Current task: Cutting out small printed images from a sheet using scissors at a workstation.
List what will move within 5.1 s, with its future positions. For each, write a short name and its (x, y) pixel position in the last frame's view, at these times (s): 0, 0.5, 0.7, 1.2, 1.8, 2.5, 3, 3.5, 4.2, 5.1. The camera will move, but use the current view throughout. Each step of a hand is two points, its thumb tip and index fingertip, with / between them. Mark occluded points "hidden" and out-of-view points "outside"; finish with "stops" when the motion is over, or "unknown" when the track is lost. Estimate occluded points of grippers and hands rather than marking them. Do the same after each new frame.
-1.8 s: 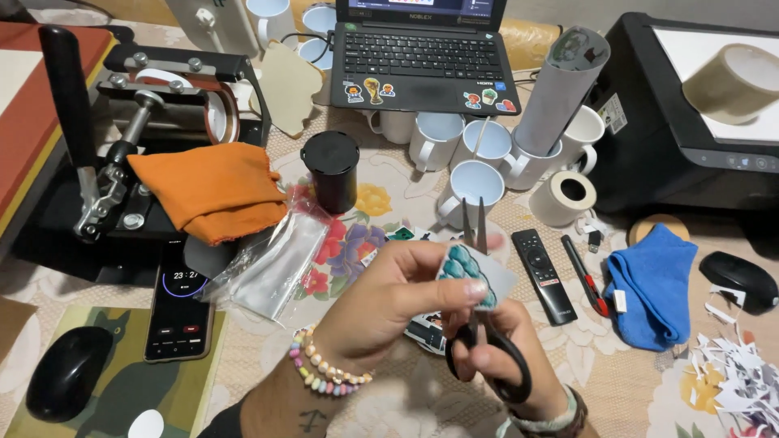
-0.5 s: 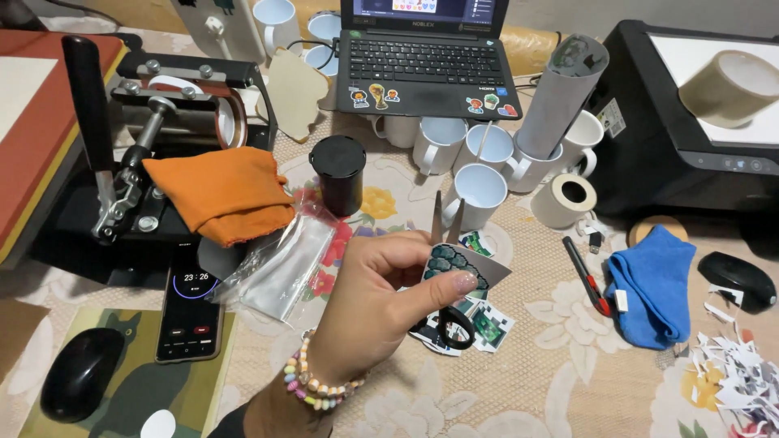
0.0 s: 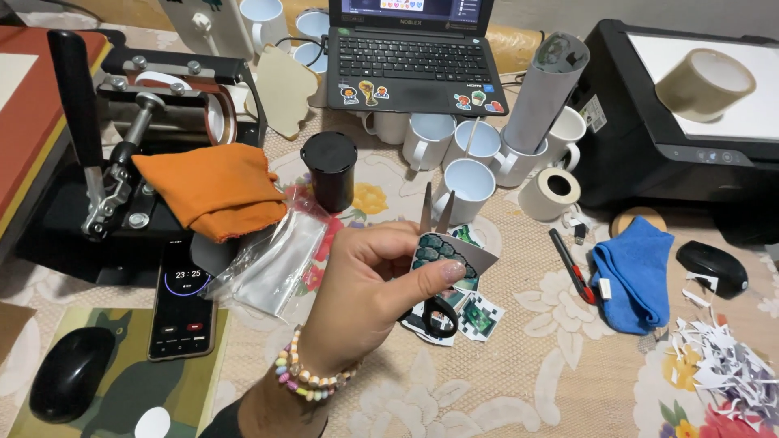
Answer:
black-handled scissors: (431, 277) (430, 278) (440, 283) (442, 288) (440, 320) (493, 351) (492, 338) (489, 337) (492, 341) (492, 366)
black remote control: hidden hidden (591, 296) (522, 284) (527, 288) stops
teal diamond-pile sticker: (447, 262) (448, 263) (456, 265) (457, 266) (464, 267) (468, 274) (472, 281) (470, 283) (471, 288) (463, 315)
left hand: (462, 269)/(453, 282) (463, 272)/(452, 287) (470, 276)/(441, 298) (471, 275)/(427, 299) (479, 282)/(437, 310) (482, 287)/(449, 299) (492, 293)/(465, 331) (491, 290)/(459, 331) (491, 303)/(470, 330) (479, 336)/(461, 338)

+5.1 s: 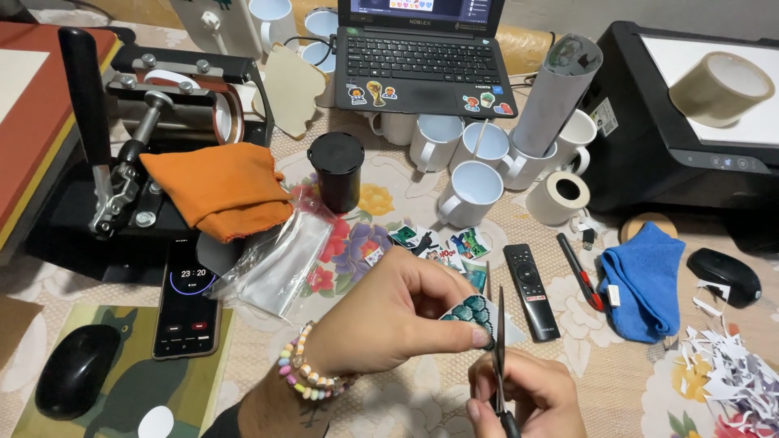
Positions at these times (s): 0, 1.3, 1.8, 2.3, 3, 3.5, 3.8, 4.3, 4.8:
black-handled scissors: (499, 371) (508, 374) (505, 373) (503, 373) (506, 370) (507, 374) (508, 376) (509, 376) (505, 414)
teal diamond-pile sticker: (471, 319) (496, 335) (494, 338) (493, 339) (497, 348) (499, 352) (498, 354) (499, 355) (329, 320)
left hand: (487, 341)/(469, 343) (494, 329)/(485, 330) (491, 332)/(484, 333) (491, 334)/(482, 332) (494, 341)/(486, 340) (493, 344)/(488, 342) (495, 346)/(486, 342) (496, 344)/(488, 344) (334, 309)/(320, 314)
right hand: (463, 394)/(485, 404) (469, 387)/(487, 394) (466, 391)/(486, 399) (467, 391)/(485, 403) (468, 387)/(479, 389) (470, 390)/(481, 387) (473, 392)/(488, 396) (475, 392)/(492, 399) (466, 418)/(477, 396)

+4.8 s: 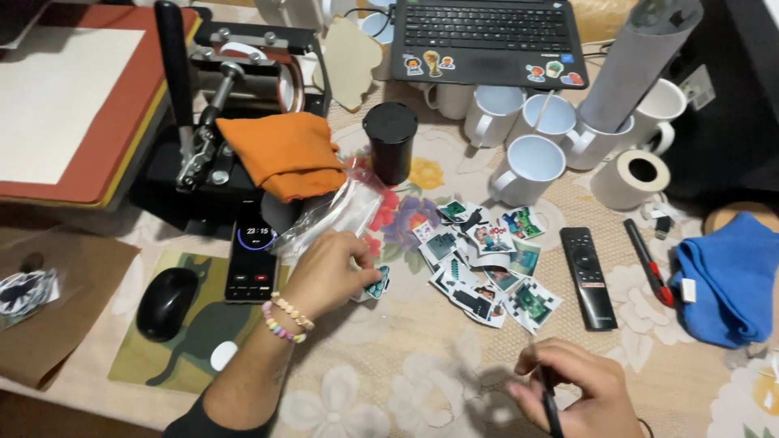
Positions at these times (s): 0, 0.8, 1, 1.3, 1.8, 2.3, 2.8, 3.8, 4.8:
black-handled scissors: (547, 395) (434, 388) (437, 391) (437, 391) (437, 391) (437, 391) (437, 391) (499, 331) (557, 293)
black figure sticker with white border: (472, 299) (472, 299) (472, 299) (478, 306) (467, 294) (449, 263) (450, 256) (447, 238) (478, 251)
left hand: (381, 276)/(367, 279) (429, 306)/(419, 304) (446, 304)/(440, 304) (470, 309)/(463, 293) (459, 295)/(452, 292) (438, 267)/(435, 269) (442, 263)/(434, 266) (449, 249)/(436, 255) (485, 238)/(471, 252)
right hand: (505, 392)/(518, 372) (464, 390)/(457, 372) (521, 325)/(531, 309) (517, 321)/(528, 313) (516, 330)/(527, 330) (526, 343)/(533, 344) (609, 378)/(615, 359) (492, 368)/(492, 312) (492, 304)/(521, 304)

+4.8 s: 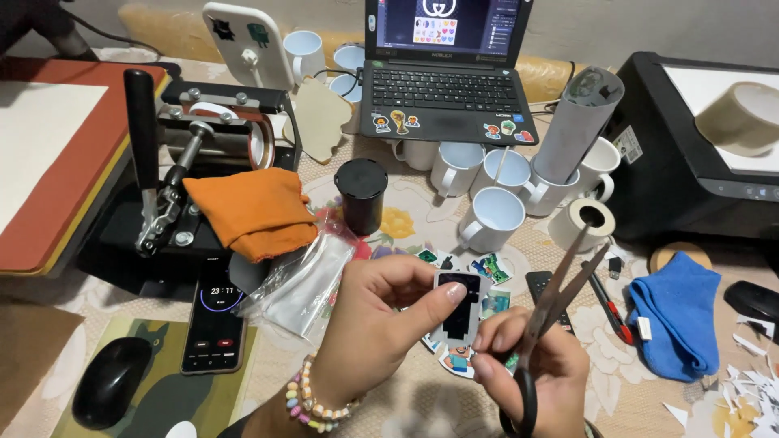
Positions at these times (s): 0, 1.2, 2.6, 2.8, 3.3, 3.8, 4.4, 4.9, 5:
black-handled scissors: (532, 341) (494, 376) (498, 379) (506, 380) (506, 382) (514, 378) (522, 375) (515, 376) (514, 376)
black figure sticker with white border: (456, 307) (477, 343) (486, 350) (492, 358) (493, 363) (498, 368) (501, 372) (494, 361) (490, 359)
left hand: (462, 292)/(450, 307) (481, 322)/(462, 339) (489, 328)/(467, 346) (494, 336)/(483, 350) (496, 336)/(475, 351) (500, 345)/(478, 360) (506, 348)/(484, 363) (501, 345)/(492, 354) (500, 344)/(500, 345)
right hand: (472, 356)/(500, 355) (455, 397)/(483, 356) (463, 398)/(492, 351) (471, 401)/(502, 352) (462, 400)/(502, 351) (478, 385)/(503, 338) (485, 361)/(465, 324) (484, 382)/(514, 346) (484, 387)/(514, 346)

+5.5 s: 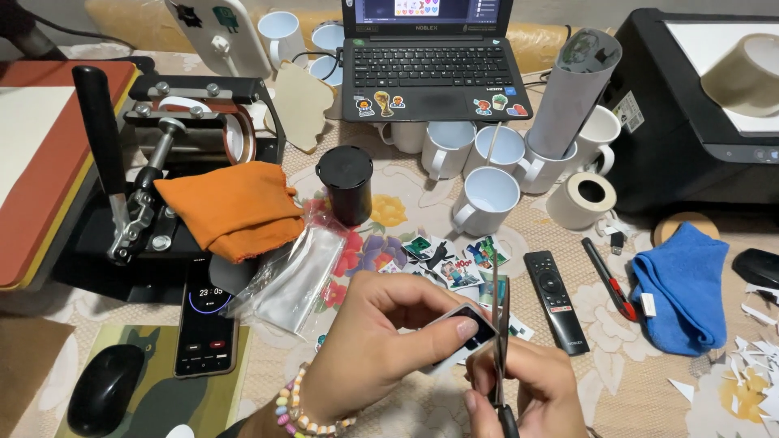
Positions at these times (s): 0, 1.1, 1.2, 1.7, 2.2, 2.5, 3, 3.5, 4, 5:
black-handled scissors: (500, 369) (496, 358) (493, 356) (598, 372) (748, 375) (540, 352) (518, 321) (521, 324) (531, 303) (566, 432)
black figure sticker with white border: (463, 335) (445, 320) (447, 322) (458, 321) (459, 307) (450, 329) (465, 360) (467, 331) (409, 316) hidden
left hand: (473, 326)/(473, 330) (471, 308)/(464, 316) (471, 309)/(467, 320) (483, 319)/(488, 306) (477, 314)/(484, 302) (469, 322)/(477, 318) (487, 364)/(489, 354) (494, 334)/(499, 324) (417, 316)/(416, 307) (546, 431)/(547, 399)
right hand: (464, 384)/(488, 398) (448, 385)/(468, 382) (448, 383)/(466, 378) (557, 419)/(541, 384) outside/(698, 385) (502, 409)/(509, 312) (542, 346)/(536, 288) (533, 323)/(533, 295) (503, 350)/(513, 283) outside

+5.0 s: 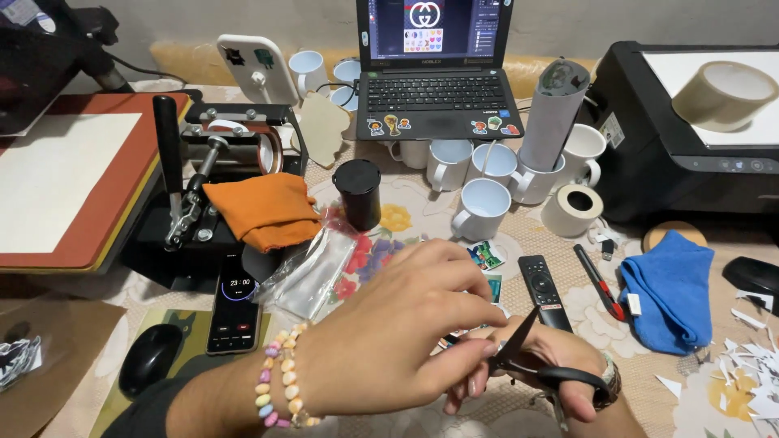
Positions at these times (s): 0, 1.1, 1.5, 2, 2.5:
black-handled scissors: (517, 363) (506, 373) (498, 377) (505, 390) (454, 356)
left hand: (491, 345)/(501, 334) (464, 337)/(462, 342) (471, 378)/(457, 362) (453, 348)/(447, 359) (417, 327)/(399, 317)
right hand: (591, 409)/(477, 391) (569, 417)/(466, 405) (564, 427)/(464, 401) (530, 433)/(443, 392) (445, 416)/(438, 336)

